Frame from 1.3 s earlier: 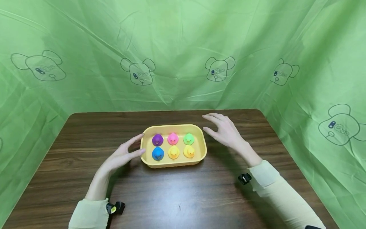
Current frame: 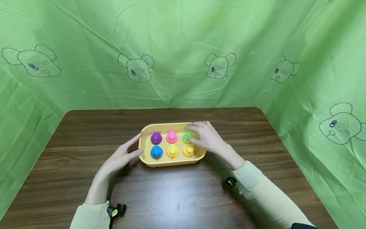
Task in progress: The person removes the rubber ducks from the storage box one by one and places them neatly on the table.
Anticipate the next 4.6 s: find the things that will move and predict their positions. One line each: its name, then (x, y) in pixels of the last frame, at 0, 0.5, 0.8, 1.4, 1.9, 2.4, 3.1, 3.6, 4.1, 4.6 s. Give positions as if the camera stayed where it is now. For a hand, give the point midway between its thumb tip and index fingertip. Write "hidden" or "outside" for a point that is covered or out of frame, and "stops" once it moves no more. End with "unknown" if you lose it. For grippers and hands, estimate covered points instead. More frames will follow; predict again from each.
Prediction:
green rubber duck: (187, 137) (187, 137) (187, 137) (188, 138) (188, 138) (188, 135) (193, 132) (202, 127) (209, 126) (212, 127)
right hand: (184, 135) (184, 137) (184, 138) (184, 139) (184, 138) (185, 135) (192, 131) (200, 127) (208, 125) (211, 127)

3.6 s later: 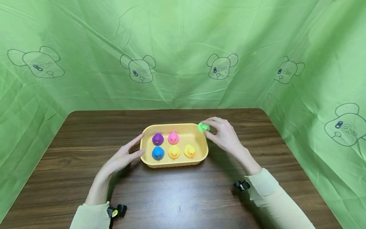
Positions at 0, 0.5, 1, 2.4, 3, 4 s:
green rubber duck: (204, 128) (211, 126) (214, 128) (216, 131) stops
right hand: (202, 128) (209, 126) (213, 128) (215, 131) (215, 131) (208, 128)

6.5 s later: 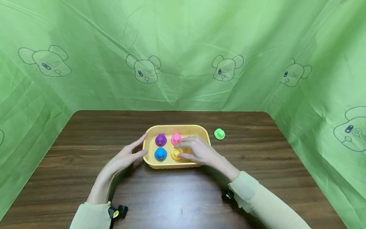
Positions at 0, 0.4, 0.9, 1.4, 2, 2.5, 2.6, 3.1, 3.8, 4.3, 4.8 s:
yellow rubber duck: (177, 154) (177, 154) (177, 154) (177, 156) (178, 155) (179, 153) (179, 153) (180, 151) (187, 144) (197, 136) (207, 134)
right hand: (175, 154) (174, 156) (175, 158) (175, 159) (175, 158) (176, 155) (176, 154) (177, 151) (185, 145) (196, 137) (206, 134)

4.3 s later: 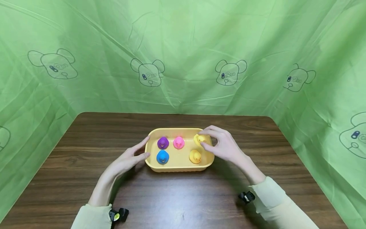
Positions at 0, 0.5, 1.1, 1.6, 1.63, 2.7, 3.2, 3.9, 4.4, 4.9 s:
yellow rubber duck: (200, 139) (209, 138) (224, 135) (232, 135) (233, 135) (235, 137) stops
right hand: (199, 140) (209, 137) (225, 135) (233, 135) (234, 135) (236, 137) (236, 138) (234, 127) (220, 124) (199, 125)

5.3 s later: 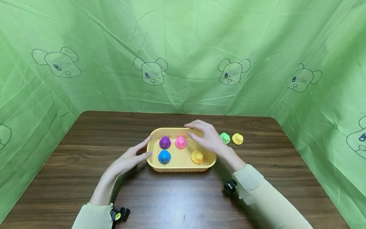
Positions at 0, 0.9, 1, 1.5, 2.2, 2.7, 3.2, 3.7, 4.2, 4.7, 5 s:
pink rubber duck: (181, 142) (181, 142) (181, 142) (181, 142) (180, 141) (180, 142) (180, 141) (184, 140) (195, 139) (207, 136) (216, 134)
right hand: (186, 131) (179, 138) (179, 138) (177, 141) (176, 143) (176, 142) (177, 141) (182, 141) (193, 140) (205, 137) (216, 135)

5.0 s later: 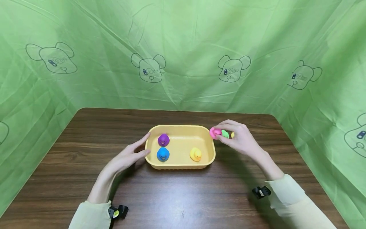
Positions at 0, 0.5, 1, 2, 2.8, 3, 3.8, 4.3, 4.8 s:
pink rubber duck: (216, 133) (230, 134) (244, 134) (252, 137) stops
right hand: (215, 133) (232, 134) (247, 134) (255, 137) (252, 138) (252, 138) (247, 129) (236, 128) (217, 134)

